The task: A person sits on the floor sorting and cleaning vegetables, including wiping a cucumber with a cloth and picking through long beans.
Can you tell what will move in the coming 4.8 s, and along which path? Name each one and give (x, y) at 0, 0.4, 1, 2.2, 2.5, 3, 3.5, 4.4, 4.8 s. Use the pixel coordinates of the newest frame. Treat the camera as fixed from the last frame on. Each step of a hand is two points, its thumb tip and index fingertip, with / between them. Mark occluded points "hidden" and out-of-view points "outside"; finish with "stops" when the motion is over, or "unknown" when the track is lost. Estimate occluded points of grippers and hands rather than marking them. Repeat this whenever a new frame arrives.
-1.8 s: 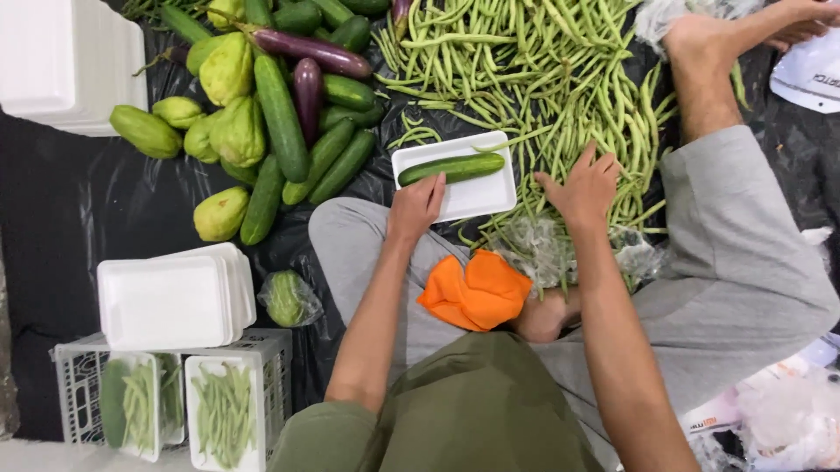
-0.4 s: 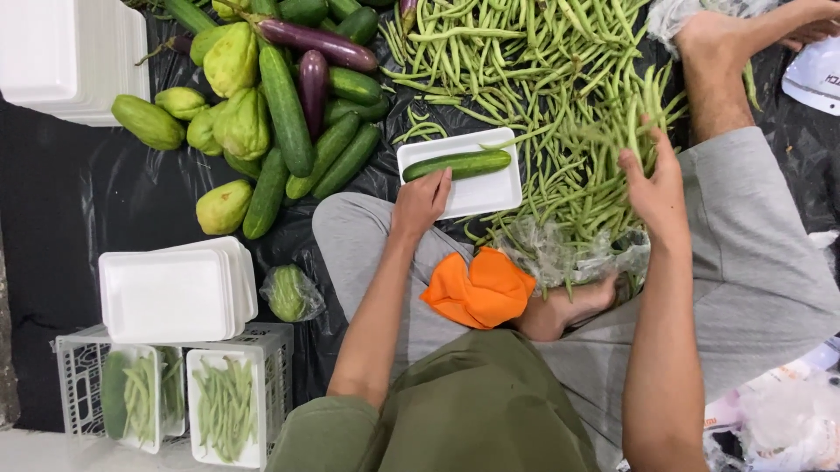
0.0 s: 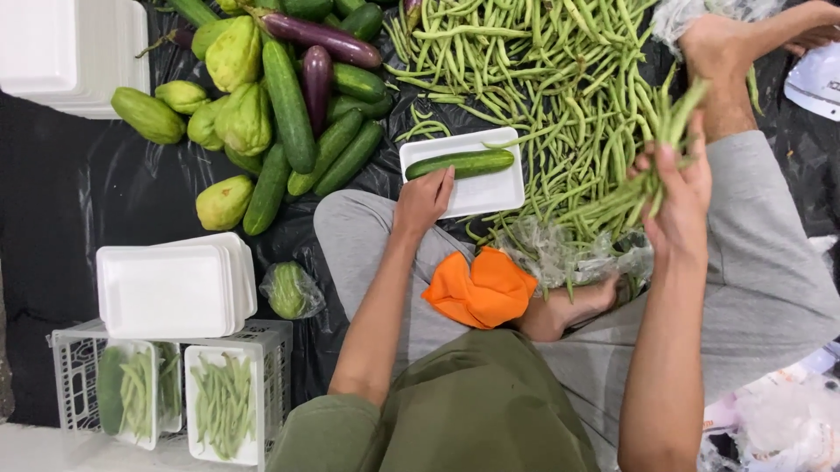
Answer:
orange cloth: (479, 288) (479, 288) (491, 293) (490, 268) (475, 263) (492, 315) (497, 305) (499, 324) (495, 260)
bunch of green beans: (652, 164) (571, 244) (564, 284) (502, 286) (505, 292) (543, 278) (537, 296) (664, 263) (570, 290)
left hand: (449, 174)/(448, 180) (448, 171)/(441, 198) (463, 320)/(450, 280) (467, 277)/(484, 268) (453, 268)/(468, 250) (491, 279)/(480, 245) (480, 279)/(507, 265) (489, 309)/(488, 292) (504, 308)/(506, 289)
right hand: (663, 142)/(696, 104) (586, 215)/(572, 195) (573, 246)/(560, 254) (491, 293)/(484, 280) (491, 306)/(483, 291) (514, 281)/(515, 266) (515, 298)/(513, 283) (621, 247)/(629, 254) (528, 307)/(540, 285)

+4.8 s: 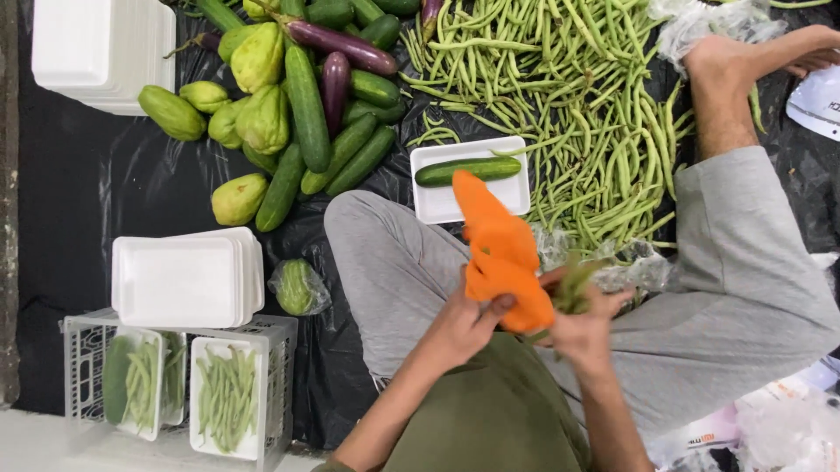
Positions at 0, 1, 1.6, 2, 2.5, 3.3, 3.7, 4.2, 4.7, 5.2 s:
orange cloth: (500, 256) (462, 281) (464, 268) (425, 239) (503, 333) (470, 296) stops
bunch of green beans: (572, 288) (550, 290) (483, 330) (551, 320) (546, 318) (543, 216) (511, 211) (581, 201) (547, 154) (537, 160)
left hand: (508, 302)/(510, 286) (424, 272)/(444, 256) (421, 258)/(439, 246) (415, 297)/(425, 254) (502, 333)/(499, 307) (443, 229)/(436, 211) (457, 215)/(447, 218) (462, 211)/(446, 215) (463, 207)/(441, 218) (462, 208)/(440, 221)
right hand: (531, 304)/(543, 284) (516, 296)/(519, 289) (493, 355)/(484, 321) (536, 339)/(539, 312) (529, 332)/(537, 312) (521, 217)/(520, 234) (503, 215)/(504, 217) (558, 185)/(560, 195) (553, 166)/(553, 144) (556, 168)/(548, 149)

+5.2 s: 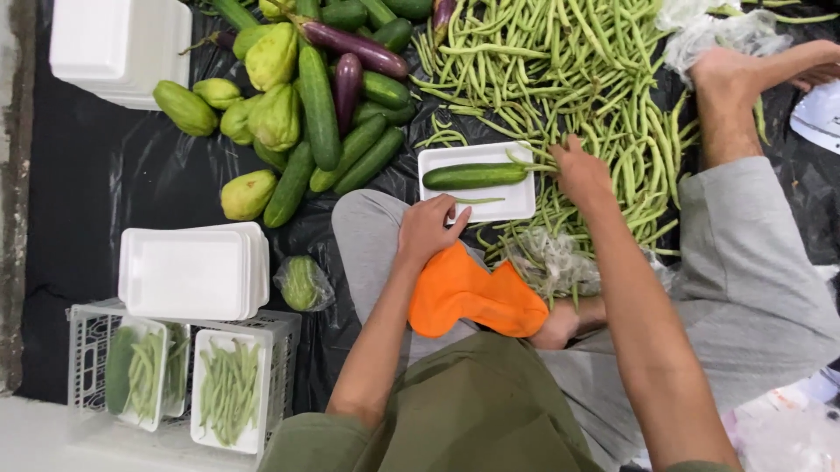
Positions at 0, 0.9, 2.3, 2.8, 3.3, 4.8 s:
orange cloth: (472, 295) (472, 295) (454, 282) (467, 290) (440, 285) (490, 286)
bunch of green beans: (545, 164) (647, 267) (494, 329) (497, 311) (528, 351) (510, 325)
left hand: (470, 210)/(448, 222) (464, 225)/(454, 234) (449, 270)/(440, 245) (452, 278)/(441, 259) (493, 264)/(508, 247) (480, 288)/(490, 271)
right hand: (564, 173)/(557, 153) (638, 241)/(633, 247) (487, 330)/(474, 317) (492, 320)/(493, 308) (532, 370)/(520, 345) (513, 347)/(511, 320)

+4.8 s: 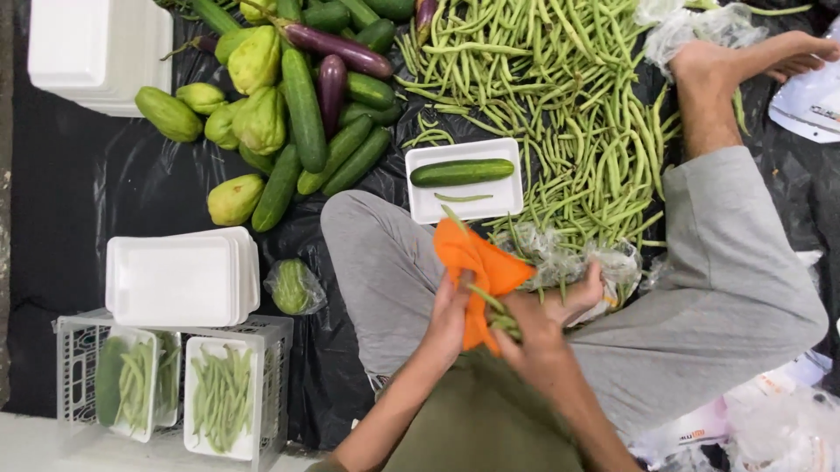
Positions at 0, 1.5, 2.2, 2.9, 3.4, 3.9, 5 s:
orange cloth: (478, 275) (433, 269) (415, 255) (429, 286) (432, 289) (441, 293) (496, 302)
bunch of green beans: (497, 312) (524, 304) (603, 276) (523, 215) (559, 273) (564, 278) (528, 267)
left hand: (467, 278)/(477, 261) (420, 262)/(413, 243) (416, 259)/(411, 241) (424, 220)/(419, 230) (445, 237)/(425, 247) (451, 285)/(434, 277) (494, 280)/(497, 259)
right hand: (500, 333)/(498, 306) (495, 300)/(499, 298) (586, 250)/(578, 257) (504, 193)/(506, 198) (587, 224)/(565, 244) (563, 245)/(548, 270) (498, 303)/(531, 259)

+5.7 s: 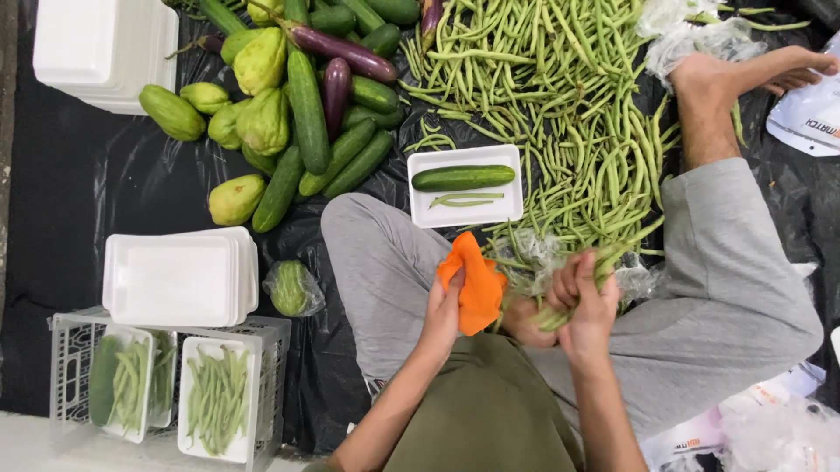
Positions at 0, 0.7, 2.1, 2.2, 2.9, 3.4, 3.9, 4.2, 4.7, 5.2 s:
orange cloth: (474, 283) (455, 278) (460, 309) (466, 312) (437, 279) (489, 296) (483, 325) (458, 304) (455, 282) (412, 265)
bunch of green beans: (593, 273) (595, 285) (542, 299) (539, 302) (481, 334) (515, 316) (614, 283) (536, 302) (465, 319) (501, 333)
left hand: (458, 273)/(466, 259) (420, 260)/(435, 252) (477, 294)/(475, 276) (474, 292)/(473, 275) (442, 300)/(447, 289) (487, 324)/(496, 312) (469, 343)/(485, 327) (471, 338)/(487, 323) (439, 325)/(452, 312) (490, 322)/(507, 305)
right hand: (597, 253)/(576, 261) (562, 279)/(571, 274) (513, 297)/(513, 297) (499, 309)/(511, 296) (489, 353)/(490, 339) (514, 328)/(510, 304) (588, 279)/(594, 269) (510, 306)/(528, 293) (480, 337)/(481, 314) (520, 354)/(503, 317)

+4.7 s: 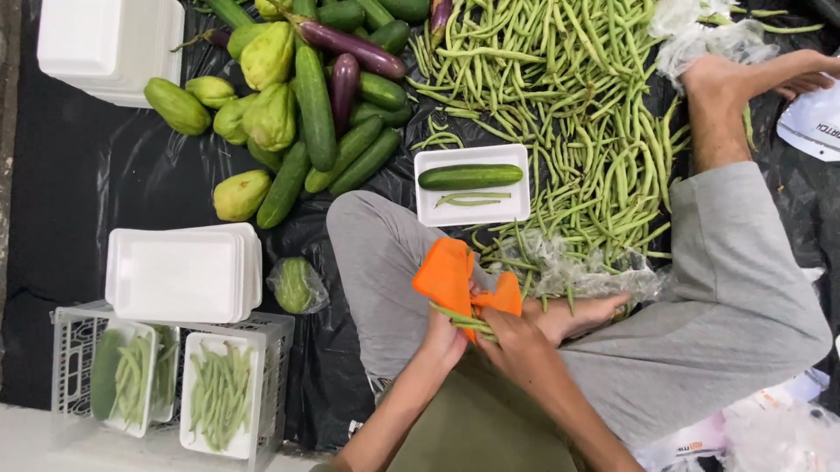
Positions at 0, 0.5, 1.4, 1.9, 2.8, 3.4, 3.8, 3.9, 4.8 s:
orange cloth: (457, 283) (413, 266) (487, 339) (474, 316) (428, 288) (429, 285) (428, 288) (428, 283) (492, 299)
bunch of green beans: (466, 321) (503, 335) (731, 290) (475, 333) (550, 245) (545, 263) (529, 296) (519, 302) (513, 290)
left hand: (440, 326)/(453, 314) (492, 324)/(508, 308) (492, 337)/(496, 319) (443, 273)/(460, 295) (412, 247)/(413, 274) (408, 245)/(412, 271) (432, 291)/(409, 273) (444, 315)/(410, 283) (507, 316)/(482, 284)
right hand: (481, 339)/(483, 316) (521, 357)/(505, 320) (699, 265)/(690, 276) (485, 346)/(481, 334) (525, 240)/(539, 264) (553, 221)/(545, 220) (535, 263)/(517, 279) (522, 272)/(503, 295) (493, 311)/(498, 291)

